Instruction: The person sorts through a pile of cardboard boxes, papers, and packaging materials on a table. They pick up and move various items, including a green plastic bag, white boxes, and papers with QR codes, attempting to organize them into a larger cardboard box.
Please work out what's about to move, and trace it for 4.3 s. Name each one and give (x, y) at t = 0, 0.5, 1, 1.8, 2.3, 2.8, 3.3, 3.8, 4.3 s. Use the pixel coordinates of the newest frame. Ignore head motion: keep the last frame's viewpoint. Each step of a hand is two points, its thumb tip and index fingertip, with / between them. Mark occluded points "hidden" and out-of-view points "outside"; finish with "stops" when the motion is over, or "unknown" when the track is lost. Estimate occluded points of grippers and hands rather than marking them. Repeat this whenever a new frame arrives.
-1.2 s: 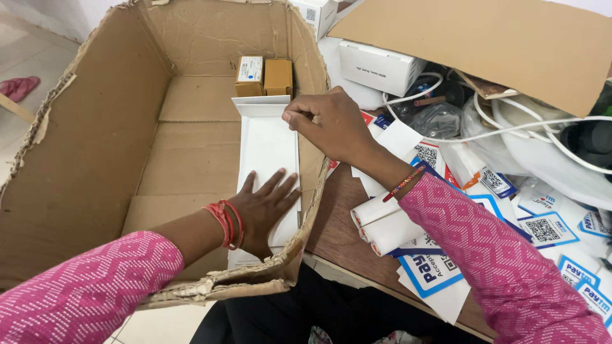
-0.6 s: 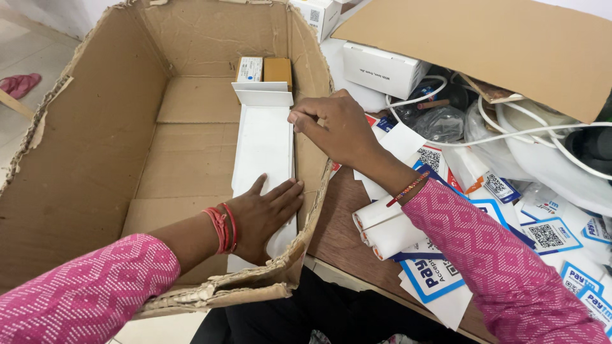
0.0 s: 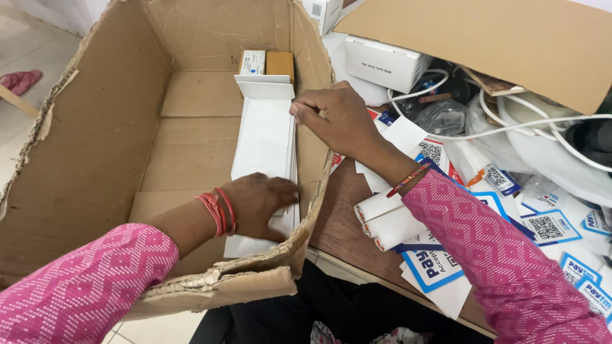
stack of Paytm QR signs with white backs: (486, 204) (486, 204) (486, 204) (495, 209) (479, 185) (456, 171) (437, 128) (457, 135) (388, 93)
long white paper sheets: (449, 296) (449, 296) (449, 296) (449, 296) (449, 296) (449, 296) (442, 258) (440, 250) (469, 180)
left hand: (280, 241)/(298, 199) (341, 120)/(349, 94) (531, 242)/(523, 223) (524, 234)/(544, 221) (505, 190)/(507, 184) (492, 168)/(489, 171) (467, 138)/(468, 135) (433, 119)/(436, 114) (369, 111)/(362, 110)
right hand: (294, 108)/(299, 115) (352, 129)/(358, 80) (578, 199)/(569, 193) (566, 231)/(577, 210) (542, 256)/(541, 222) (519, 213)/(524, 186) (469, 255)/(436, 197) (485, 267)/(450, 209) (497, 191)/(508, 184)

